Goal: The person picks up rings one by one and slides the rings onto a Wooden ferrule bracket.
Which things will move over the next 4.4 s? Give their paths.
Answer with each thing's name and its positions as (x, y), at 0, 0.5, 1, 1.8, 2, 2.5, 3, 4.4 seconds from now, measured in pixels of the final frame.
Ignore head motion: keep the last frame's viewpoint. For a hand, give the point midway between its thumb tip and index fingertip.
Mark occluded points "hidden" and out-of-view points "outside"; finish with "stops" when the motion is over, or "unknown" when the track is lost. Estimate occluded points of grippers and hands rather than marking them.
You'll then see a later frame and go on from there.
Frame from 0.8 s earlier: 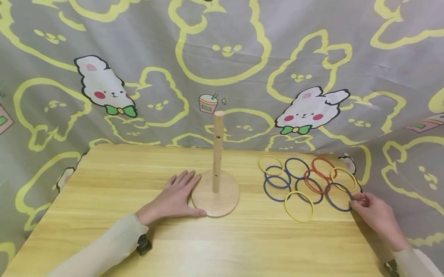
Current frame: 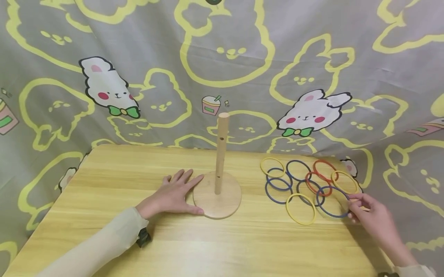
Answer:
blue plastic ring: (333, 202) (317, 193) (277, 161) (226, 131) (223, 144) (216, 179) (220, 193) (219, 195)
right hand: (348, 203) (331, 189) (295, 157) (246, 127) (240, 140) (229, 174) (230, 187) (267, 192)

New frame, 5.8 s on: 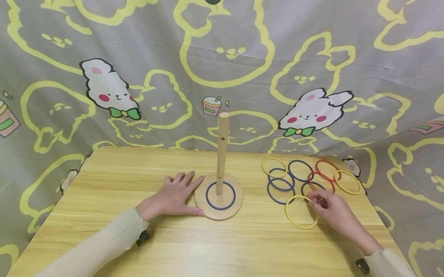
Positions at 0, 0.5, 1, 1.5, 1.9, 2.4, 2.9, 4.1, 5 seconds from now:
yellow plastic ring: (302, 212) (281, 217) (263, 202) (246, 168) (230, 136) (227, 139) (224, 168) (221, 196) (220, 196)
right hand: (310, 202) (291, 205) (274, 188) (263, 156) (251, 129) (245, 134) (238, 163) (232, 190) (273, 177)

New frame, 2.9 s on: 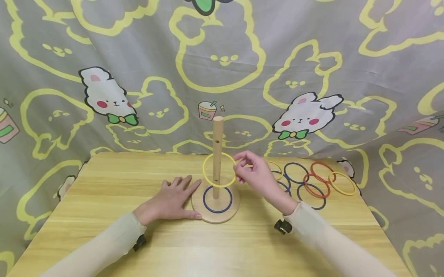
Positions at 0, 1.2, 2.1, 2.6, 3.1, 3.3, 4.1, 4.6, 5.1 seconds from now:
yellow plastic ring: (220, 170) (217, 199) stops
yellow plastic ring: (271, 170) (271, 170) (271, 170) (269, 170) (266, 168) (261, 167) (247, 166) (235, 153) (219, 133)
right hand: (233, 166) (228, 193) (269, 179) (270, 180) (272, 173) (271, 170) (264, 164) (255, 148) (240, 130)

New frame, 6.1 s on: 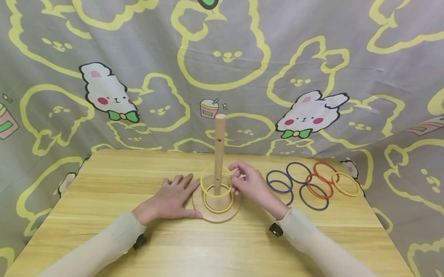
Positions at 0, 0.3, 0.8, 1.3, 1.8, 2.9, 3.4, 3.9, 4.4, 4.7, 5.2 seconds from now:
yellow plastic ring: (216, 181) (217, 190) (217, 196) stops
blue plastic ring: (279, 182) (279, 182) (279, 182) (279, 182) (279, 182) (276, 179) (259, 179) (245, 167) (231, 136) (220, 138) (218, 164)
right hand: (230, 175) (230, 184) (229, 191) (238, 191) (270, 187) (277, 186) (272, 175) (262, 160) (251, 128) (239, 130) (231, 157)

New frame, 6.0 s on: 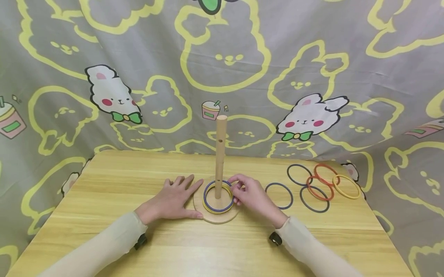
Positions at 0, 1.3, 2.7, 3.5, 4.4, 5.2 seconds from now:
blue plastic ring: (279, 195) (277, 195) (235, 229) (211, 171) (214, 146) (215, 187)
right hand: (229, 188) (267, 203) (239, 222) (233, 157) (232, 140) (227, 179)

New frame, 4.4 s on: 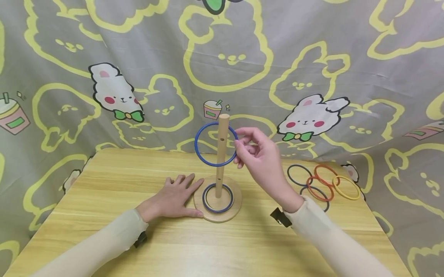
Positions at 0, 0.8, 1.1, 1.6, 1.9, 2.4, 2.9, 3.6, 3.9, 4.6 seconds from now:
blue plastic ring: (216, 145) (216, 186) (217, 191) (217, 196) stops
red plastic ring: (320, 189) (320, 189) (320, 189) (320, 189) (320, 189) (320, 189) (319, 187) (314, 189) (301, 190) (261, 187)
dark blue plastic ring: (314, 199) (314, 199) (314, 199) (314, 199) (314, 199) (314, 199) (314, 199) (312, 198) (299, 204) (299, 204)
right hand: (234, 139) (228, 178) (229, 185) (228, 190) (235, 190) (278, 189) (318, 196) (313, 197) (313, 191) (276, 178)

